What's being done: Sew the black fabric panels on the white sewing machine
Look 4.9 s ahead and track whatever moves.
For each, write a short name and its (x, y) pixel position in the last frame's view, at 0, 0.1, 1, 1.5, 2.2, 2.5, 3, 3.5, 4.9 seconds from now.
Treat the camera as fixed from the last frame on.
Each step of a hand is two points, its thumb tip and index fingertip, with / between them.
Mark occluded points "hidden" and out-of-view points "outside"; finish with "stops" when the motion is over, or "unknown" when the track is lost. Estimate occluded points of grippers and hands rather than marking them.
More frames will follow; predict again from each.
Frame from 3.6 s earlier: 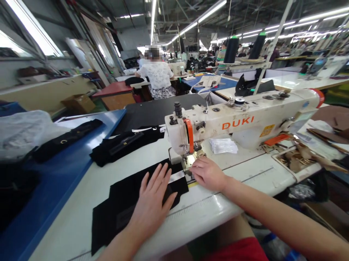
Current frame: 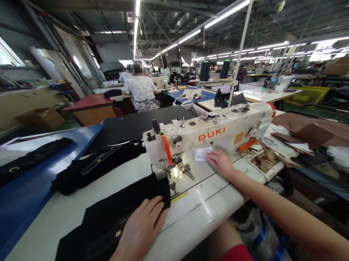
black fabric panel with zipper: (115, 220) (115, 220) (114, 224) (112, 226) (115, 226) (115, 226) (115, 225) (114, 224) (123, 211)
small white label: hidden hidden (203, 156) (161, 202) (154, 194) (156, 192) (156, 193) (156, 194) (159, 183)
left hand: (164, 211)/(165, 206) (167, 211)/(166, 205) (164, 213)/(162, 201) (151, 208)/(158, 203) (161, 196)/(166, 197) (163, 196)/(168, 197) (163, 197)/(169, 194) (163, 197)/(169, 195) (169, 191)/(172, 180)
right hand: (207, 159)/(206, 161) (207, 158)/(205, 160) (201, 162)/(202, 164) (166, 199)/(168, 200) (173, 201)/(169, 199) (173, 220)/(170, 215) (173, 218)/(170, 215) (174, 217)/(170, 214) (174, 182)/(174, 182)

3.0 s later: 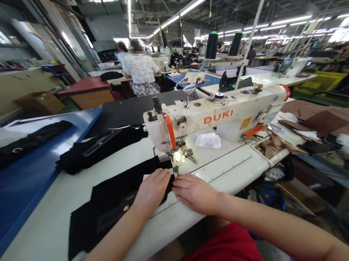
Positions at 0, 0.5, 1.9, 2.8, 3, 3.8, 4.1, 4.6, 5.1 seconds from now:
black fabric panel with zipper: (119, 202) (119, 201) (126, 189) (125, 186) (124, 185) (54, 157) (95, 149) stops
small white label: (158, 175) (158, 176) (160, 165) (160, 161) (160, 160) hidden hidden hidden hidden
left hand: (165, 178)/(171, 176) (165, 178)/(171, 177) (171, 173)/(174, 164) (170, 167)/(172, 158) (169, 169)/(171, 160) (46, 162)/(54, 149) (113, 149)/(102, 139) unknown
right hand: (176, 197)/(172, 194) (176, 196)/(172, 194) (176, 165)/(176, 166) (177, 165)/(178, 167) (178, 165)/(178, 168) (177, 170)/(175, 173) (178, 168)/(176, 172) (178, 174)/(175, 175) (179, 173)/(176, 175)

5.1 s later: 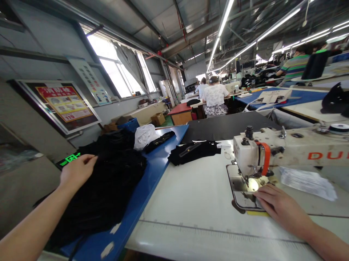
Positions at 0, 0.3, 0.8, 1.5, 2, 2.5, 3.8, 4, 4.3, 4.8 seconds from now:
black fabric panel with zipper: (95, 181) (97, 186) (199, 192) (208, 192) (209, 192) (208, 192) stops
small white label: hidden hidden hidden (303, 176) (246, 195) (250, 198) (244, 188) stops
left hand: (98, 153)/(101, 161) (140, 160)/(140, 158) (230, 199)/(227, 192) (245, 213)/(240, 202) (243, 201)/(251, 198) (249, 207)/(252, 206) (240, 192)/(246, 194) stops
right hand: (258, 198)/(253, 198) (259, 196)/(253, 198) (305, 189)/(294, 184) (312, 183)/(305, 184) (245, 197)/(244, 199) (263, 198)/(257, 197) (251, 212)/(246, 207) (252, 212)/(246, 206) (252, 212)/(245, 205) (253, 204)/(248, 202)

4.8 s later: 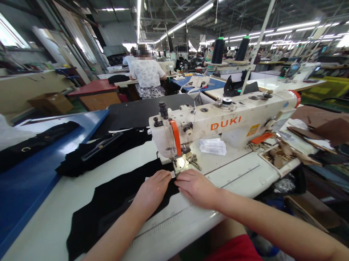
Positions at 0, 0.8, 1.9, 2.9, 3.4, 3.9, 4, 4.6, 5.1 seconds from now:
black fabric panel with zipper: (119, 204) (127, 194) (127, 190) (79, 206) (99, 149) (103, 148) stops
black fabric panel with zipper: hidden hidden hidden hidden hidden hidden hidden outside (118, 204)
small white label: (169, 175) (165, 170) (164, 165) hidden hidden hidden hidden hidden hidden
left hand: (166, 180)/(173, 178) (175, 178)/(178, 168) (173, 172)/(175, 164) (67, 214)/(81, 198) (104, 153)/(98, 144) unknown
right hand: (178, 189)/(175, 187) (180, 171)/(179, 171) (181, 172)/(182, 173) (183, 176)/(180, 179) (184, 175)/(180, 179) (183, 181)/(179, 180) (183, 180)/(179, 179) (182, 175)/(180, 180) (215, 153)/(212, 153)

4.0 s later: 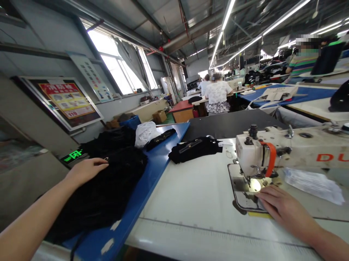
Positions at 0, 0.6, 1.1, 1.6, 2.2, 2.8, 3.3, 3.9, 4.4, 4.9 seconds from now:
black fabric panel with zipper: (97, 183) (159, 176) (207, 190) stops
small white label: hidden hidden hidden hidden (296, 174) (241, 185) (243, 187) (236, 185) stops
left hand: (111, 158)/(105, 164) (180, 183)/(181, 177) (240, 200)/(238, 195) (245, 209)/(240, 200) (249, 212)/(246, 199) (236, 184)/(240, 184) (237, 189)/(244, 192) (244, 192)/(250, 194) stops
right hand: (261, 199)/(254, 196) (259, 194)/(256, 197) (314, 187)/(307, 185) (313, 184)/(308, 186) (299, 185)/(295, 187) (259, 198)/(254, 196) (253, 215)/(246, 206) (254, 214)/(247, 205) (254, 214)/(248, 206) (256, 200)/(251, 198)

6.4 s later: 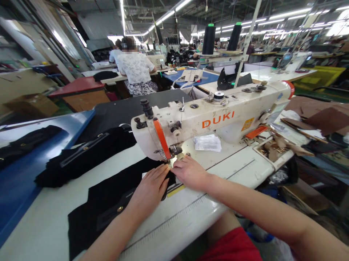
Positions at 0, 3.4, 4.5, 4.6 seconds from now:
black fabric panel with zipper: (117, 202) (79, 157) stops
black fabric panel with zipper: hidden hidden (93, 230) (101, 221)
right hand: (174, 174)/(174, 174) (176, 184)/(173, 184) (210, 149)/(208, 147) (209, 148)/(208, 148)

